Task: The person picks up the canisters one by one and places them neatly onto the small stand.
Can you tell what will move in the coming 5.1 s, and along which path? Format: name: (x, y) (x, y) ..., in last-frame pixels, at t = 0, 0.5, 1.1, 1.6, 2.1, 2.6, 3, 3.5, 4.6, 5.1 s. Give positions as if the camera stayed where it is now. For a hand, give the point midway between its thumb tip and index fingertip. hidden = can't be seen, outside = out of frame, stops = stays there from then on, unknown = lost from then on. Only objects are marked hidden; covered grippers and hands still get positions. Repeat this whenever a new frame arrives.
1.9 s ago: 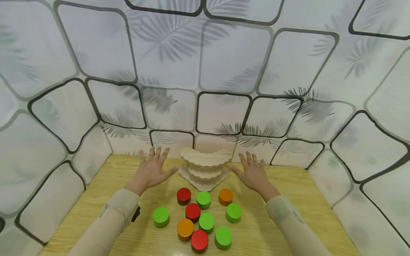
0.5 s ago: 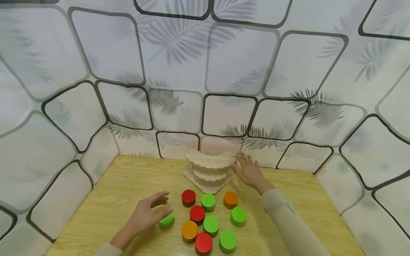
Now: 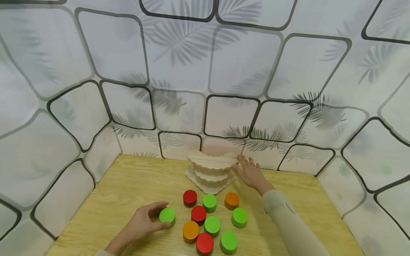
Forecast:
green round canister: (167, 217) (168, 216) (169, 208) (182, 189) (193, 175) (204, 164) (212, 158) (219, 156) (229, 154) (231, 154)
left hand: (170, 212) (170, 215) (172, 205) (185, 188) (195, 173) (206, 163) (215, 159) (220, 156) (231, 153) (232, 152)

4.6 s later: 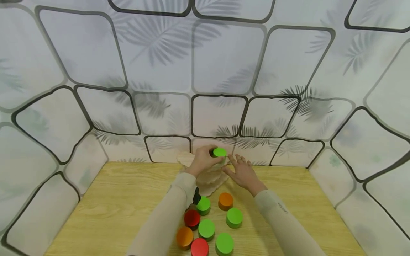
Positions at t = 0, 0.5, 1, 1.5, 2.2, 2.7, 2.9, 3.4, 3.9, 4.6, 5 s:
left hand: (221, 153) (222, 152) (222, 151) (209, 151) (184, 171) (178, 185) (178, 189) (181, 195) (181, 196) (182, 200) (183, 201)

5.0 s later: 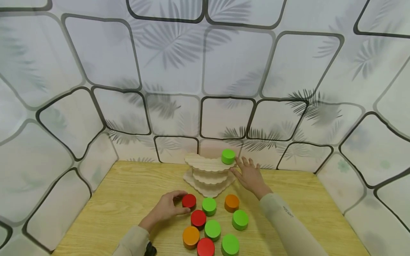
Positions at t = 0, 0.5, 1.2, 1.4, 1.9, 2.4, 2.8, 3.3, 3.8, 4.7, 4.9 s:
red round canister: (189, 202) (187, 199) (191, 179) (193, 175) (201, 165) (209, 161) (212, 159) (215, 158) stops
left hand: (190, 201) (189, 199) (193, 179) (195, 175) (203, 166) (210, 162) (214, 160) (216, 159) stops

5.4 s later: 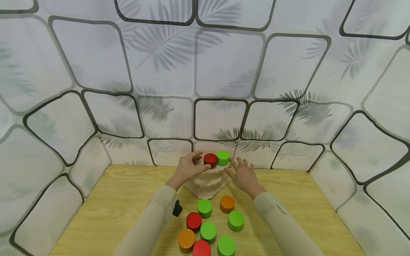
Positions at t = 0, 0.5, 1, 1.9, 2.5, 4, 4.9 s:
left hand: (206, 159) (197, 172) (193, 192) (193, 212) stops

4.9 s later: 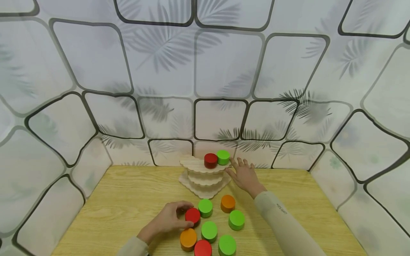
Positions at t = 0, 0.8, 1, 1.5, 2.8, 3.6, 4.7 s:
red round canister: (193, 216) (187, 185) (187, 174) (191, 167) (196, 160) stops
left hand: (194, 214) (189, 183) (188, 173) (192, 165) (198, 159) (198, 159) (193, 172)

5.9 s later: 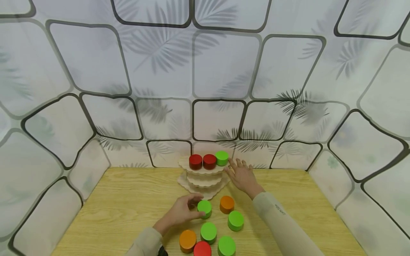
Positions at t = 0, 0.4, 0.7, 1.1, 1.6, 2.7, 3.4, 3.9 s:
green round canister: (204, 209) (204, 208) (204, 208) (204, 209) (201, 206) (181, 177) (178, 165) (179, 161)
left hand: (205, 204) (206, 205) (205, 206) (205, 206) (202, 204) (182, 176) (179, 163) (180, 159)

